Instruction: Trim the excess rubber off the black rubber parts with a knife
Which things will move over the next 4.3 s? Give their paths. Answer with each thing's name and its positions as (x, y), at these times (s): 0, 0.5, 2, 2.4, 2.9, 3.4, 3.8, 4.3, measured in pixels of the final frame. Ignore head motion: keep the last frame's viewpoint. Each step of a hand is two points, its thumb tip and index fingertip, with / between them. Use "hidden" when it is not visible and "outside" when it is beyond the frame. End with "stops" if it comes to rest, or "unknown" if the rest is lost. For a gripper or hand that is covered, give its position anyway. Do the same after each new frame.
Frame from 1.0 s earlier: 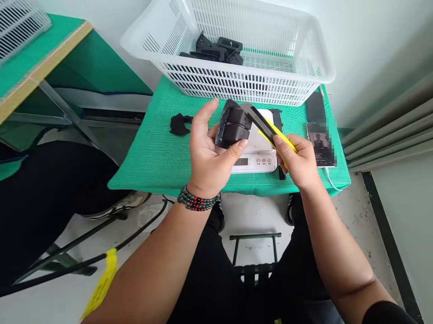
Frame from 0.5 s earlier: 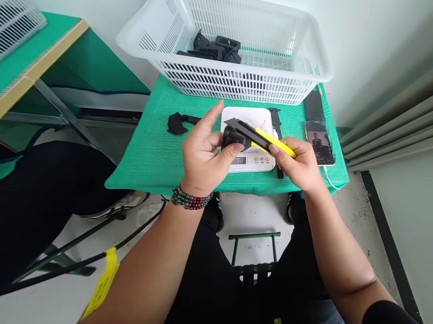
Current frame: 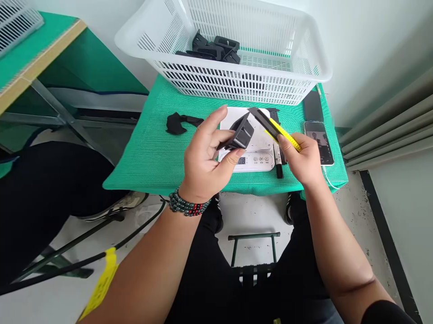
black rubber part: (239, 134) (241, 133) (242, 142) (234, 139) (233, 142) (235, 141) (231, 132) (226, 140)
yellow utility knife: (276, 131) (279, 131) (270, 132) (257, 136) (255, 137) (257, 139) (263, 139) (256, 146)
left hand: (247, 153)/(225, 108) (243, 156)/(218, 107) (244, 154)/(230, 113) (241, 152)/(218, 112) (252, 167)/(218, 113) (258, 170)/(219, 117) (234, 151)/(204, 115) (225, 147)/(208, 115)
right hand: (273, 134)/(290, 156) (276, 131)/(291, 153) (269, 135)/(287, 156) (259, 144)/(271, 163) (259, 144)/(265, 162) (258, 146)/(265, 163) (262, 145)/(269, 161) (260, 155)/(276, 170)

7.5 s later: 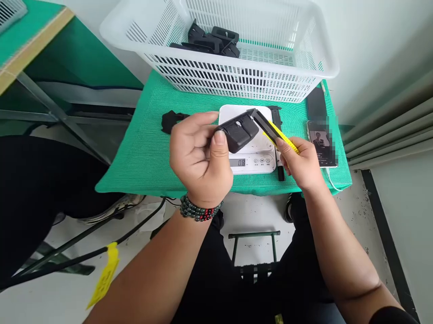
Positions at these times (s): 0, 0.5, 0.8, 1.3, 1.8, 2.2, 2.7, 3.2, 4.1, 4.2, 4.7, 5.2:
black rubber part: (239, 131) (233, 148) (242, 148) (243, 154) (248, 143) (237, 138) (250, 144) (238, 133) (250, 134) (246, 132) (238, 128) (242, 133)
yellow utility knife: (275, 133) (267, 151) (271, 152) (274, 151) (272, 141) (268, 134) (269, 142) (274, 145) (272, 143) (270, 143) (264, 145) (268, 143)
left hand: (221, 135)/(215, 117) (231, 150)/(215, 124) (252, 166)/(222, 120) (246, 160)/(230, 124) (249, 150)/(236, 118) (235, 135)/(224, 109) (261, 162)/(235, 118) (238, 142)/(213, 119) (249, 151)/(230, 107) (248, 151)/(226, 108) (249, 164)/(212, 106) (250, 163)/(222, 110)
right hand: (273, 136)/(287, 159) (271, 159)/(285, 175) (277, 162)/(288, 177) (282, 157)/(293, 174) (271, 145)/(288, 164) (273, 140)/(280, 163) (271, 142)/(264, 162) (274, 144)/(266, 160) (273, 145)/(268, 163) (271, 145)/(268, 164) (267, 154)/(281, 173) (272, 150)/(285, 170)

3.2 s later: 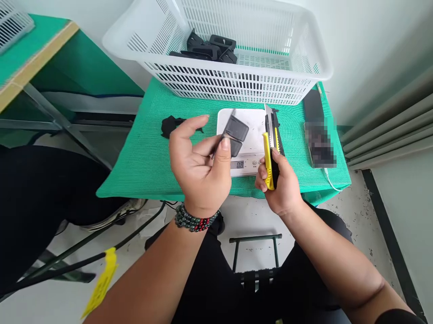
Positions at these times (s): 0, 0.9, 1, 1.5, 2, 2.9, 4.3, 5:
black rubber part: (234, 135) (246, 136) (242, 134) (234, 130) (238, 135) (230, 142) (217, 138) (239, 130)
yellow utility knife: (271, 146) (268, 144) (266, 144) (260, 146) (265, 144) (261, 142) (263, 139) (260, 151)
left hand: (235, 143)/(209, 122) (245, 152)/(225, 110) (244, 153)/(221, 111) (246, 165)/(208, 109) (247, 164)/(217, 113) (233, 153)/(206, 111) (210, 141)/(182, 101) (251, 155)/(220, 102)
right hand: (271, 145)/(263, 161) (269, 146)/(265, 164) (267, 146)/(265, 165) (263, 155)/(279, 173) (268, 151)/(282, 171) (265, 150)/(280, 171) (268, 147)/(280, 166) (267, 158)/(280, 171)

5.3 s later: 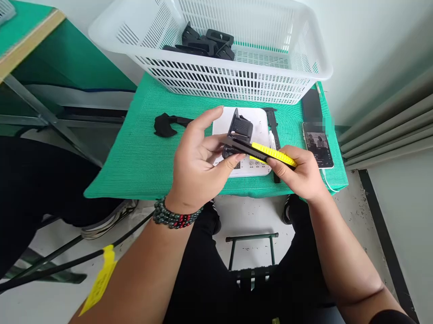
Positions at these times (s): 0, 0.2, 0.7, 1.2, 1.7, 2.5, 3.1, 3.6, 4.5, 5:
black rubber part: (239, 131) (239, 133) (250, 151) (228, 142) (245, 152) (227, 143) (237, 144) (239, 160) (241, 156) (241, 148)
yellow utility knife: (260, 152) (262, 151) (281, 137) (269, 140) (275, 143) (257, 146) (272, 137) (280, 140) (294, 133) (289, 129)
left hand: (247, 156)/(224, 110) (242, 153)/(221, 111) (247, 172)/(236, 128) (225, 154)/(206, 115) (232, 168)/(216, 128) (233, 149)/(207, 103) (238, 160)/(217, 116) (236, 171)/(222, 133) (241, 163)/(228, 127) (241, 154)/(232, 119)
right hand: (267, 161)/(280, 172) (269, 159)/(285, 172) (279, 145)/(297, 162) (269, 147)/(287, 166) (273, 145)/(291, 162) (260, 152)/(275, 169) (273, 143)/(289, 161) (279, 149)/(295, 164) (291, 143)/(294, 139) (289, 141)/(290, 129)

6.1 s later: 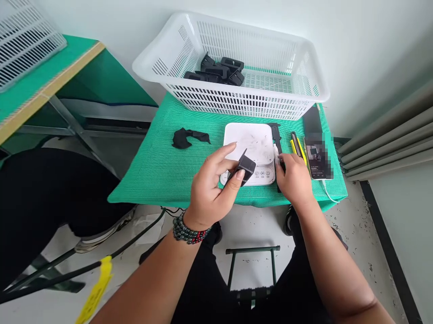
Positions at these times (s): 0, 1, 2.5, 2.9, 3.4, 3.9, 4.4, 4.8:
black rubber part: (244, 167) (248, 159) (198, 125) (226, 135) (221, 152) (232, 139) (217, 153) (213, 160)
left hand: (244, 172)/(236, 143) (248, 164)/(243, 136) (215, 141)/(206, 124) (230, 146)/(219, 123) (217, 163)/(207, 146) (228, 154)/(219, 129) (220, 169)/(199, 141) (215, 176)/(193, 149)
right hand: (280, 164)/(276, 158) (279, 167)/(277, 156) (276, 161)/(265, 151) (277, 161)/(273, 147) (280, 157)/(274, 151) (280, 153)/(275, 144) (277, 155)/(277, 141) (278, 155)/(279, 143)

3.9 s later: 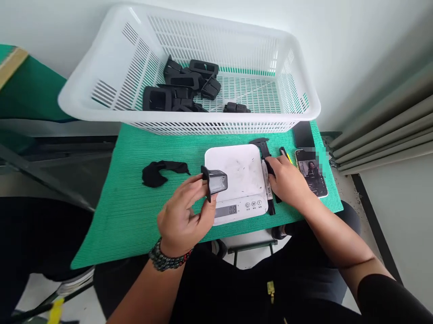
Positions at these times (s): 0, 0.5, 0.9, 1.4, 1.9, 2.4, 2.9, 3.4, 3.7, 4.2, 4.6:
black rubber part: (215, 182) (198, 208) (193, 226) (193, 259) (188, 240) (157, 248) (183, 224) (183, 222) (185, 223) (197, 220) (201, 219)
black caliper: (267, 160) (267, 160) (267, 160) (268, 158) (272, 166) (289, 202) (371, 289) (364, 264) (362, 244) (368, 206) (344, 205)
left hand: (213, 194)/(196, 183) (205, 219)/(172, 209) (199, 240)/(163, 228) (199, 275)/(166, 256) (196, 255)/(169, 231) (154, 263)/(134, 233) (176, 208)/(182, 189) (177, 203)/(185, 183) (178, 203)/(189, 184) (201, 198)/(212, 176) (207, 196)/(215, 175)
right hand: (272, 173)/(265, 161) (269, 176)/(267, 159) (270, 175)/(270, 159) (263, 167)/(268, 160) (263, 165)/(269, 152) (281, 197)/(279, 195) (363, 288)/(355, 263) (356, 264)/(353, 243) (355, 238)/(352, 224) (369, 194)/(361, 189) (344, 196)/(332, 194)

